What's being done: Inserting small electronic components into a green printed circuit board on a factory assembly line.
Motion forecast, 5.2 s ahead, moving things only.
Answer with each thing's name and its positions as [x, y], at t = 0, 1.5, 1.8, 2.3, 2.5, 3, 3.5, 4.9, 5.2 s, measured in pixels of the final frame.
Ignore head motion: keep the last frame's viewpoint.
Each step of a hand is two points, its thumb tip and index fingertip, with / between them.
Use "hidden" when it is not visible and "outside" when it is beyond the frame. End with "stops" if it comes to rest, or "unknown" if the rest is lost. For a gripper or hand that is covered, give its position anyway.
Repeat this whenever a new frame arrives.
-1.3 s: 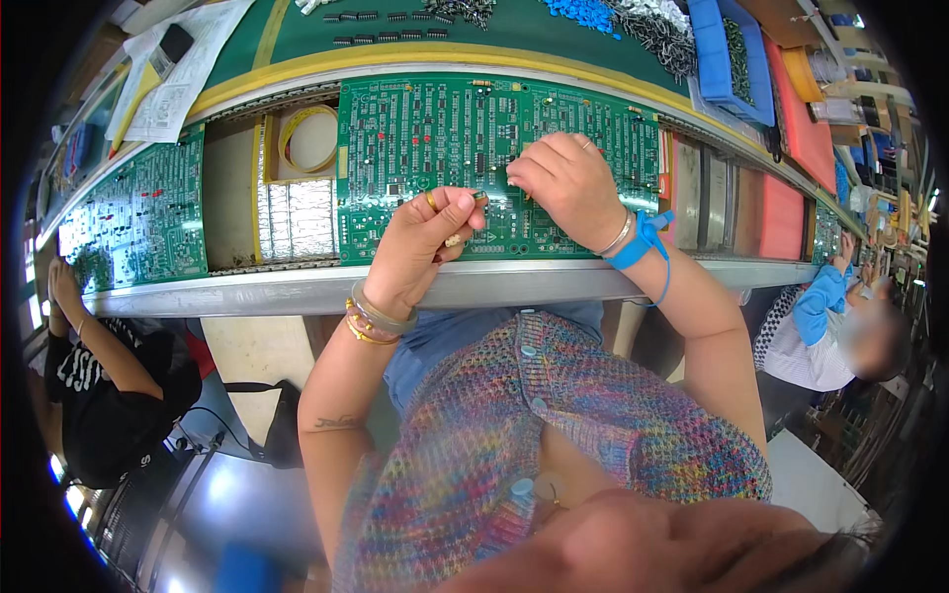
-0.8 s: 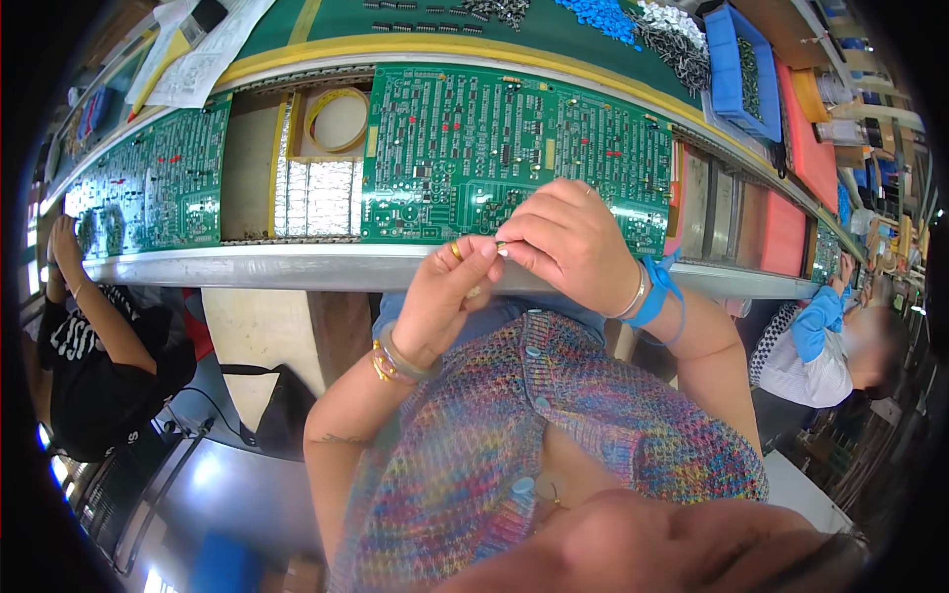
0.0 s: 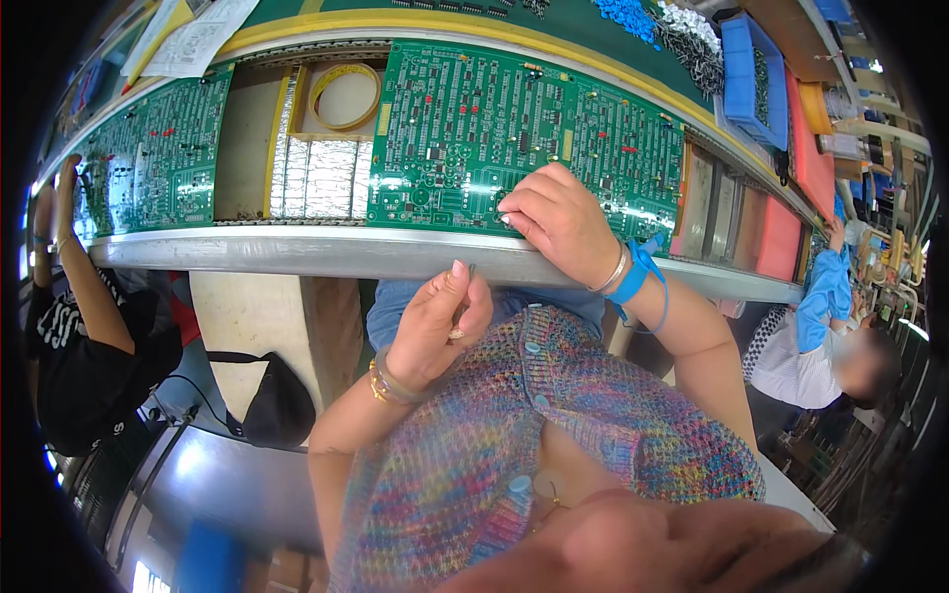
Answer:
green printed circuit board: [178, 154] [178, 154] [178, 154] [178, 154] [178, 154] [178, 157] [270, 142] [280, 136] [280, 136]
left hand: [455, 257]/[474, 301] [364, 163]/[388, 151] [387, 163]/[414, 148] [406, 172]/[426, 141] [395, 173]/[395, 123] [197, 229]/[186, 198] [260, 239]/[256, 198] [304, 268]/[304, 245] [317, 257]/[307, 247]
right hand: [510, 224]/[509, 210] [432, 63]/[442, 55] [436, 63]/[445, 57] [428, 67]/[441, 63] [420, 84]/[425, 71] [425, 156]/[418, 151] [434, 163]/[423, 152] [340, 210]/[329, 201] [334, 224]/[316, 212]

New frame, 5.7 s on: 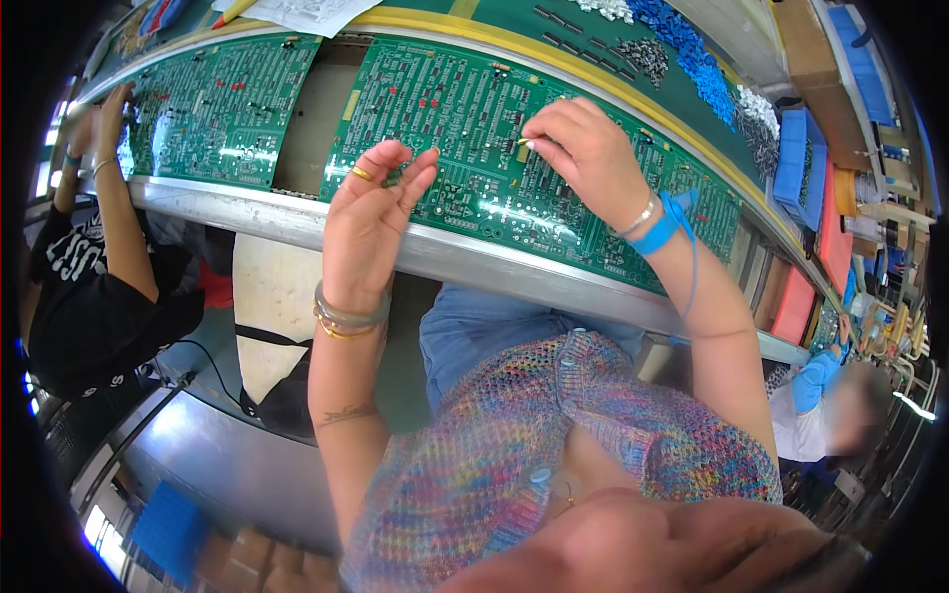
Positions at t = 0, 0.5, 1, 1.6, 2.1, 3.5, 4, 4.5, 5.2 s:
small green component: [523, 142] [506, 156] [503, 161] hidden hidden hidden hidden hidden hidden
small green component: hidden [417, 166] [447, 178] [452, 177] [408, 61] hidden hidden hidden hidden
small green component: hidden hidden hidden hidden [387, 162] [308, 183] [252, 162] [251, 164] [245, 172]
left hand: [396, 185]/[401, 148] [435, 163]/[440, 166] [445, 184]/[454, 171] [449, 184]/[448, 177] [395, 162]/[407, 142] [315, 190]/[254, 157] [239, 194]/[208, 164] stops
right hand: [532, 150]/[534, 140] [517, 163]/[518, 154] [515, 168]/[515, 160] [486, 177]/[481, 155] [413, 71]/[416, 64] [316, 178]/[310, 168] [255, 161]/[254, 154] [253, 162]/[256, 158] [253, 165]/[242, 159]

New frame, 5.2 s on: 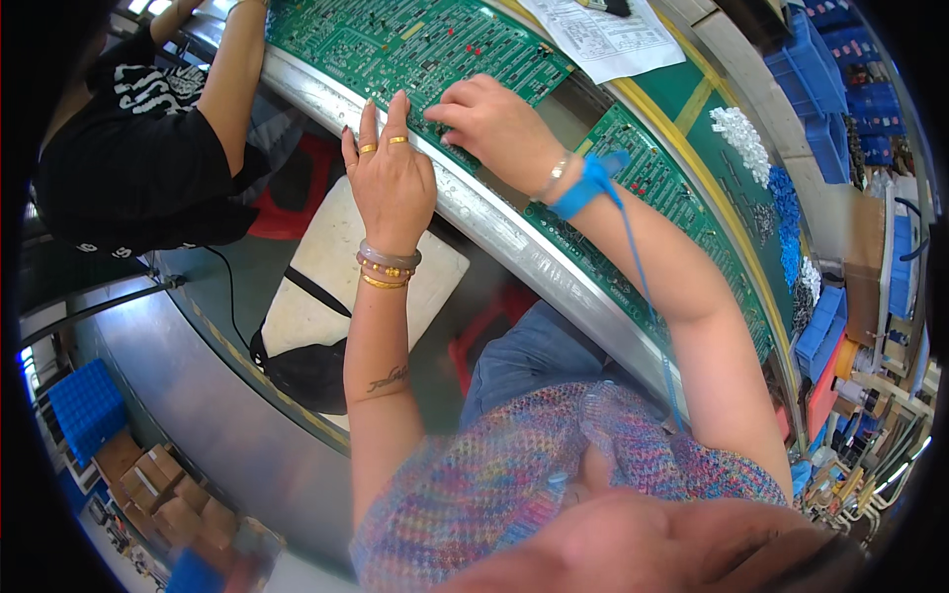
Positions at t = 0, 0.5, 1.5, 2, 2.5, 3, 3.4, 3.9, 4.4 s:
green printed circuit board: [463, 74] [494, 100] [479, 92] [498, 109] stops
small green component: hidden hidden hidden [655, 274] [617, 174] [564, 148] [562, 149] [559, 151] hidden
small green component: hidden hidden hidden hidden hidden hidden hidden [538, 199] [521, 166]
left hand: [411, 146]/[406, 94] [442, 168]/[436, 127] [483, 179]/[476, 130] [633, 262]/[659, 251] [528, 208]/[533, 200] [526, 207]/[534, 185] [530, 204]/[532, 186] [536, 200]/[533, 190] [522, 175]/[508, 146]
right hand: [454, 129]/[447, 115] [847, 306]/[851, 301] [820, 318]/[820, 319] [664, 280]/[662, 266] [626, 183]/[617, 169] [569, 156]/[577, 153] [566, 156]/[576, 152] [562, 162]/[570, 153] [536, 159]/[540, 145]

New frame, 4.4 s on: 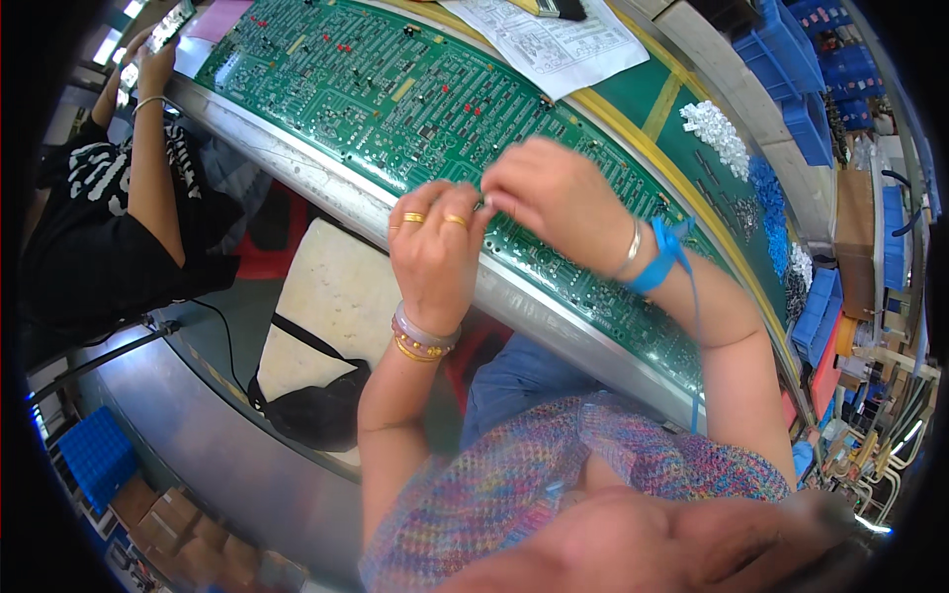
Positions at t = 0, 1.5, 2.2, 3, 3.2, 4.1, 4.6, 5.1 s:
small black capacitor: hidden hidden [723, 221] [727, 303] [726, 303] hidden hidden hidden
small white connector: hidden hidden [679, 123] [703, 226] [694, 269] [680, 281] [689, 291] [689, 290]
left hand: [485, 210]/[466, 184] [436, 188]/[417, 156] [698, 145]/[701, 140] [731, 247]/[729, 239] [724, 284]/[724, 282] [708, 302]/[710, 290] [711, 310]/[718, 303] [710, 310]/[717, 303]
right hand: [496, 194]/[498, 179] [585, 161]/[584, 144] [722, 225]/[726, 227] [729, 307]/[731, 307] [725, 307]/[728, 309] [729, 212]/[732, 210] stops

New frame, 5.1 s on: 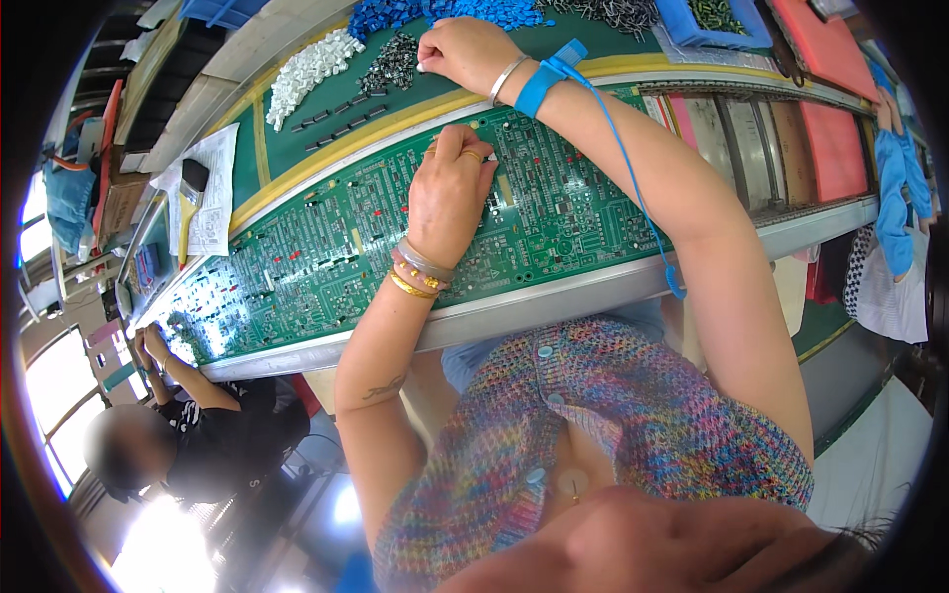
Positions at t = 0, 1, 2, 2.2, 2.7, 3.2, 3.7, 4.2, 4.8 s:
small white connector: [491, 157] [496, 156] [366, 206] [366, 206] hidden hidden hidden hidden hidden
small black capacitor: [418, 64] [420, 59] [374, 176] [371, 181] hidden hidden hidden hidden hidden
small white connector: hidden hidden [337, 60] [321, 157] [348, 203] [353, 208] [359, 210] [359, 210] hidden
small dark blue component: hidden hidden hidden hidden hidden hidden [399, 51] [525, 96] [552, 124]
left hand: [495, 166]/[491, 153] [494, 167]/[494, 153] [337, 77]/[332, 66] [319, 166]/[319, 151] [345, 214]/[343, 198] [352, 217]/[348, 205] [358, 217]/[355, 208] [357, 217]/[353, 206] [348, 123]/[344, 118]
right hand: [426, 65]/[429, 62] [428, 61]/[427, 53] [382, 177]/[381, 175] [379, 183]/[379, 181] [378, 148]/[375, 140] [420, 21]/[421, 17] [414, 53]/[413, 39] [541, 98]/[536, 87] [566, 129]/[558, 111]

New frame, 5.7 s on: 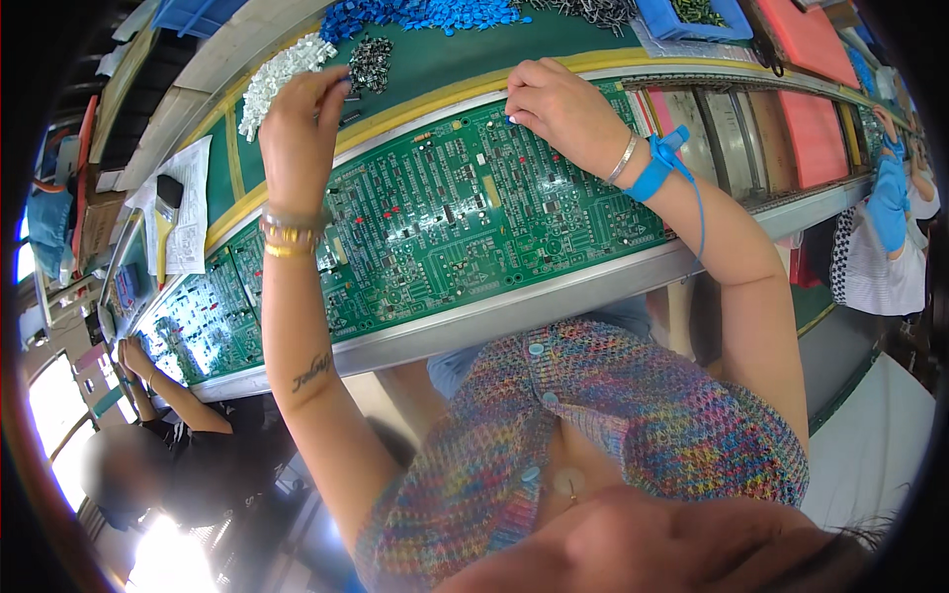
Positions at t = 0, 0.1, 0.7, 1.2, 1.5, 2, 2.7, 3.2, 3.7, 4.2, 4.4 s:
small dark blue component: [348, 79] [350, 114] [344, 181] [344, 182] hidden hidden hidden hidden [346, 186] stops
black cylindrical capacitor: hidden hidden hidden hidden [534, 24] [572, 61] [631, 196] hidden hidden hidden hidden
small bright blue component: hidden hidden hidden hidden hidden hidden [438, 36] [470, 163] [459, 256] [469, 247] [468, 247]
left hand: [341, 86]/[342, 73] [344, 120]/[344, 106] [340, 188]/[336, 177] [344, 188]/[341, 180] [343, 182]/[333, 167] [455, 29]/[436, 30] [438, 35]/[433, 29] [465, 170]/[460, 155] [456, 263]/[452, 255] [466, 252]/[461, 246] [467, 251]/[462, 247]
right hand: [517, 118]/[520, 114] [517, 120]/[520, 114] [552, 91]/[546, 78] [540, 36]/[550, 28] [538, 31]/[545, 26] [582, 70]/[578, 61] [638, 202]/[640, 195] [627, 169]/[620, 154] [523, 3]/outside [544, 40]/[554, 32] [549, 33]/[556, 28]

